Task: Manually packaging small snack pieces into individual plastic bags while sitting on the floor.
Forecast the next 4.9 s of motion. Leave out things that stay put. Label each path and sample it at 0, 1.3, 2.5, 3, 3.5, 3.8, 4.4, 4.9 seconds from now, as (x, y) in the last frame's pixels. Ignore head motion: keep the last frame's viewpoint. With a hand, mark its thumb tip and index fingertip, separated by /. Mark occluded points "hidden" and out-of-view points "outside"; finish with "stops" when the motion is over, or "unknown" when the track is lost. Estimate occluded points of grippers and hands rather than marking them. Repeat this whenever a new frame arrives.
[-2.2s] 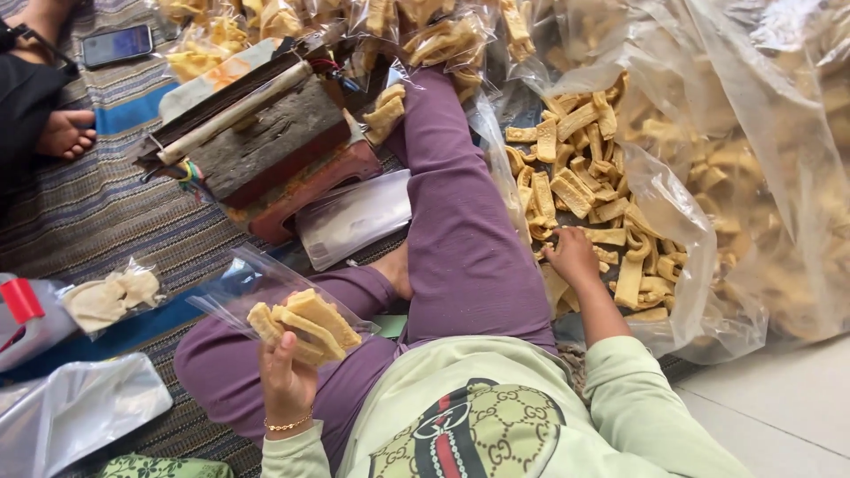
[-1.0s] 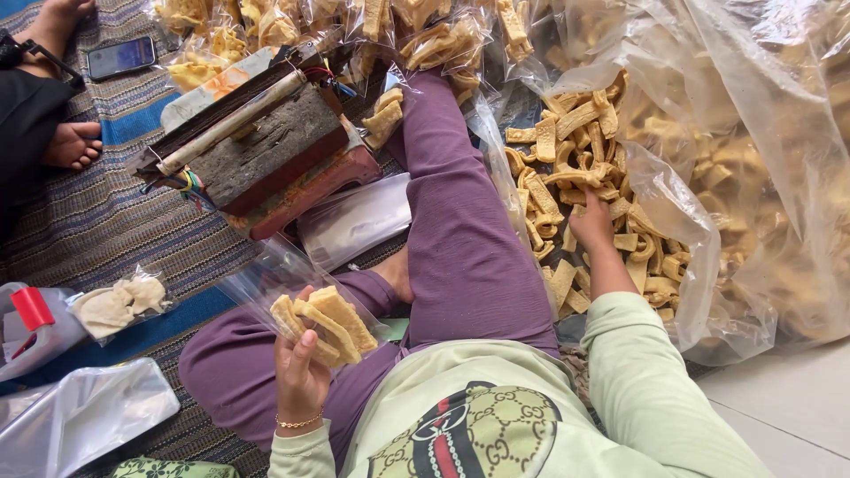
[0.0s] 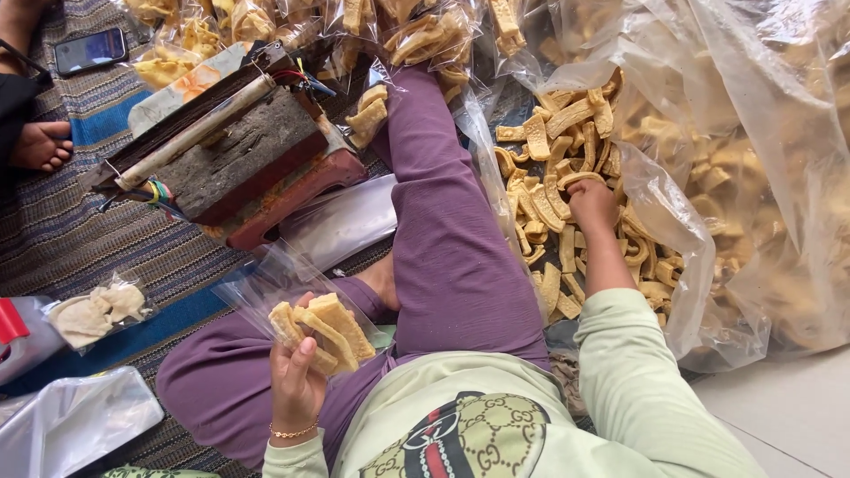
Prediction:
clear plastic snack bag: (305, 316) (323, 309) (383, 319) (356, 349) (345, 354) (350, 349) (301, 285) (267, 203)
short yellow snack piece: hidden (551, 230) (489, 230) (348, 364) hidden hidden hidden hidden
left hand: (314, 343)/(306, 299) (325, 338)/(326, 288) (391, 350)/(365, 303) (374, 387)/(352, 324) (303, 373)/(306, 375) (300, 342)/(295, 341) (264, 287)/(264, 287) (203, 179)/(205, 181)
right hand: (582, 198)/(566, 194) (553, 246)/(551, 229) (468, 260)/(465, 230) (399, 325)/(388, 318) (384, 340)/(387, 336) (390, 303)/(388, 310) (325, 255)/(321, 256) (256, 134)/(260, 138)

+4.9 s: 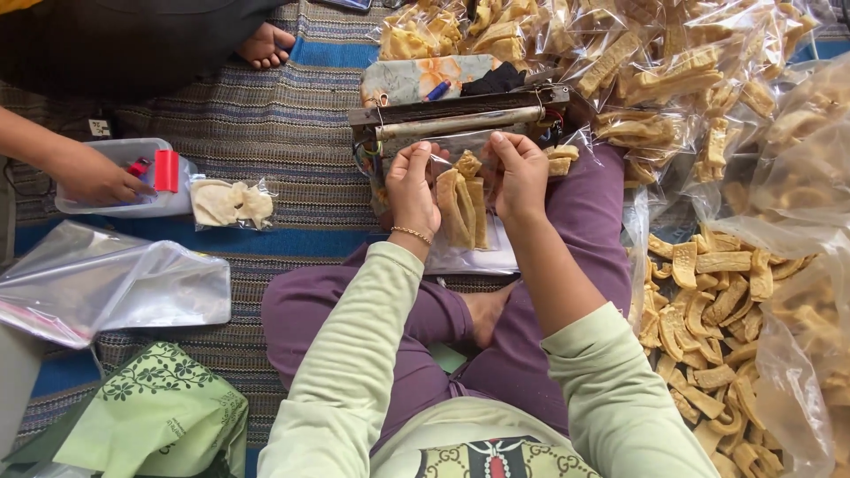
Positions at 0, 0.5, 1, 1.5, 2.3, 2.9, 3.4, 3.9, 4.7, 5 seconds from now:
clear plastic snack bag: (462, 197) (460, 195) (464, 216) (472, 313) (471, 358) (499, 325) hidden hidden hidden hidden
clear plastic snack bag: hidden hidden hidden hidden hidden hidden hidden hidden (592, 394) (544, 375)
left hand: (423, 145)/(423, 147) (421, 146)/(419, 149) (432, 180)/(433, 180) (457, 284)/(458, 284) (479, 365)/(461, 307) (401, 338)/(406, 294) (454, 279)/(448, 247) (456, 260)/(449, 234) (576, 397)/(588, 380) (522, 363)/(515, 311)
right hand: (498, 135)/(497, 140) (496, 135)/(497, 138) (501, 169)/(506, 159) (501, 281)/(501, 272) (472, 393)/(475, 335) (534, 345)/(528, 327) (628, 334)/(626, 312) (681, 405)/(709, 405) (678, 335)/(706, 330) (667, 356)/(693, 355)

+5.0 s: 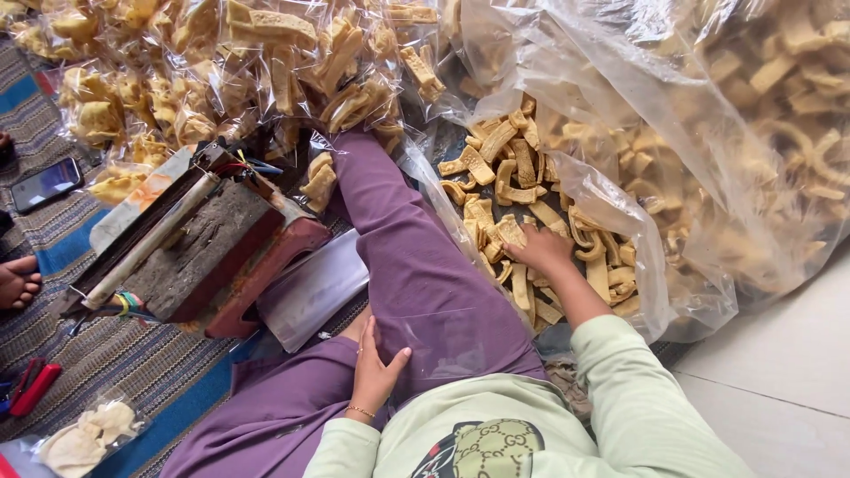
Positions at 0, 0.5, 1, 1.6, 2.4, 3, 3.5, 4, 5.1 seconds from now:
clear plastic snack bag: (432, 344) (426, 352) (406, 344) (364, 346) (303, 365) (355, 416) (304, 389) (345, 393) (359, 427)
bunch of yellow snack strips: (510, 235) (521, 246) (524, 244) (518, 255) (519, 233) (368, 348) (344, 381) (354, 377) (359, 427)
left hand: (406, 352)/(373, 319) (367, 357)/(363, 338) (353, 364)/(346, 347) (312, 377)/(315, 371) (278, 397)/(266, 389) (332, 410)/(336, 407) (335, 404)/(323, 371) (363, 392)/(338, 360) (379, 431)/(363, 384)
right hand: (507, 244)/(527, 225) (524, 262)/(532, 235) (524, 260)/(535, 235) (522, 269)/(528, 243) (526, 239)/(526, 216) (397, 350)/(375, 329) (374, 390)/(345, 388) (356, 397)/(334, 369) (365, 414)/(364, 409)

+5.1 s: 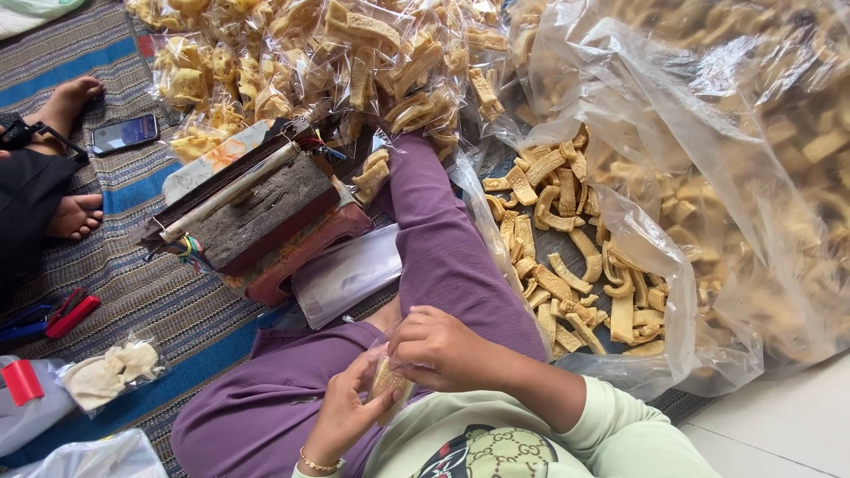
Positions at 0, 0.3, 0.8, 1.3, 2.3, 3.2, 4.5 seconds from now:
clear plastic snack bag: (388, 385) (389, 387) (367, 377) (368, 367) (406, 323) (424, 351) (392, 344)
bunch of yellow snack strips: (388, 385) (389, 389) (376, 390) (373, 383) (402, 345) (420, 353) (393, 357)
wide yellow snack strip: hidden hidden hidden hidden (499, 214) (468, 306) (391, 344)
left hand: (403, 395)/(393, 351) (396, 409)/(397, 362) (390, 394)/(384, 362) (380, 397)/(375, 348) (406, 367)/(385, 296) (413, 371)/(415, 318) (399, 365)/(382, 303)
right hand: (400, 371)/(401, 365) (404, 377)/(411, 372) (507, 253)/(505, 246) (551, 297)/(554, 280) (515, 224)/(524, 207) (483, 286)/(459, 272) (429, 304)/(420, 309)

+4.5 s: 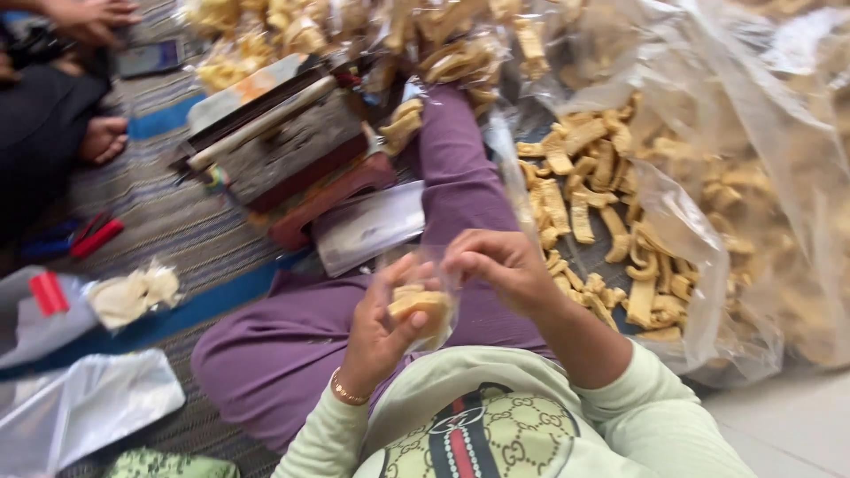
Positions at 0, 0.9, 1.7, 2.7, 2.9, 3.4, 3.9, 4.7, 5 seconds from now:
clear plastic snack bag: (420, 300) (410, 312) (378, 270) (307, 187) (310, 187) (319, 225) (365, 305) (373, 377) (392, 397)
bunch of yellow snack strips: (420, 313) (405, 303) (382, 267) (312, 195) (315, 196) (318, 231) (364, 305) (400, 355) (406, 367)
wide yellow snack strip: (418, 300) (405, 293) (380, 258) (312, 191) (315, 192) hidden hidden hidden hidden
left hand: (426, 320)/(412, 260) (391, 325)/(385, 324) (343, 286)/(347, 282) (243, 157)/(245, 159) (245, 157)/(247, 159) (297, 208)/(299, 203) (341, 286)/(344, 278) (385, 393)/(364, 357) (392, 422)/(373, 386)
right hand: (460, 264)/(449, 269) (450, 313)/(447, 306) (415, 267)/(407, 271) (302, 119)/(305, 123) (303, 119)/(307, 121) (299, 196)/(299, 184) (359, 268)/(358, 268) (400, 367)/(384, 332) (409, 374)/(382, 340)

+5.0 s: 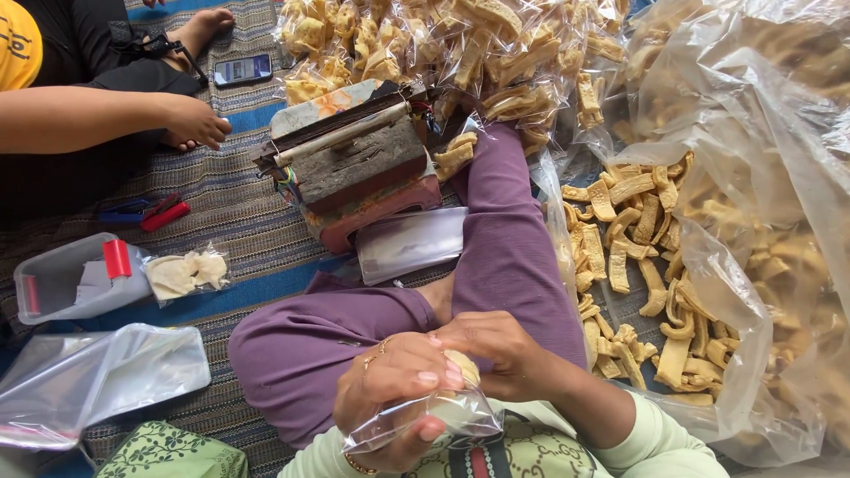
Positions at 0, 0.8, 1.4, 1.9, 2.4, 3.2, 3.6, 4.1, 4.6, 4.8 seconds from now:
clear plastic snack bag: (438, 401) (421, 356) hidden hidden hidden hidden hidden hidden hidden hidden
bunch of yellow snack strips: (456, 374) (429, 363) hidden hidden hidden hidden hidden hidden hidden hidden
clear plastic snack bag: hidden hidden hidden hidden (402, 249) (500, 339) (456, 307) (412, 332) (407, 342) (393, 321)
pair of yellow snack strips: hidden hidden hidden hidden hidden (631, 293) (643, 294) (531, 261) (426, 316) (430, 321)
left hand: (446, 423)/(431, 384) (371, 376)/(359, 302) (405, 271)/(394, 257) (402, 274)/(381, 253) (400, 272)/(384, 244) (462, 325)/(440, 297) (412, 307)/(404, 274) (392, 311)/(393, 300) (402, 329)/(401, 296) (422, 338)/(430, 305)
right hand: (449, 384)/(430, 345) (465, 359)/(443, 344) (545, 239)/(542, 214) (614, 359)/(656, 325) (633, 289)/(652, 283) (617, 302)/(638, 304) (642, 297)/(655, 291) (557, 273)/(555, 251) (457, 331)/(443, 317) (454, 332)/(443, 317)

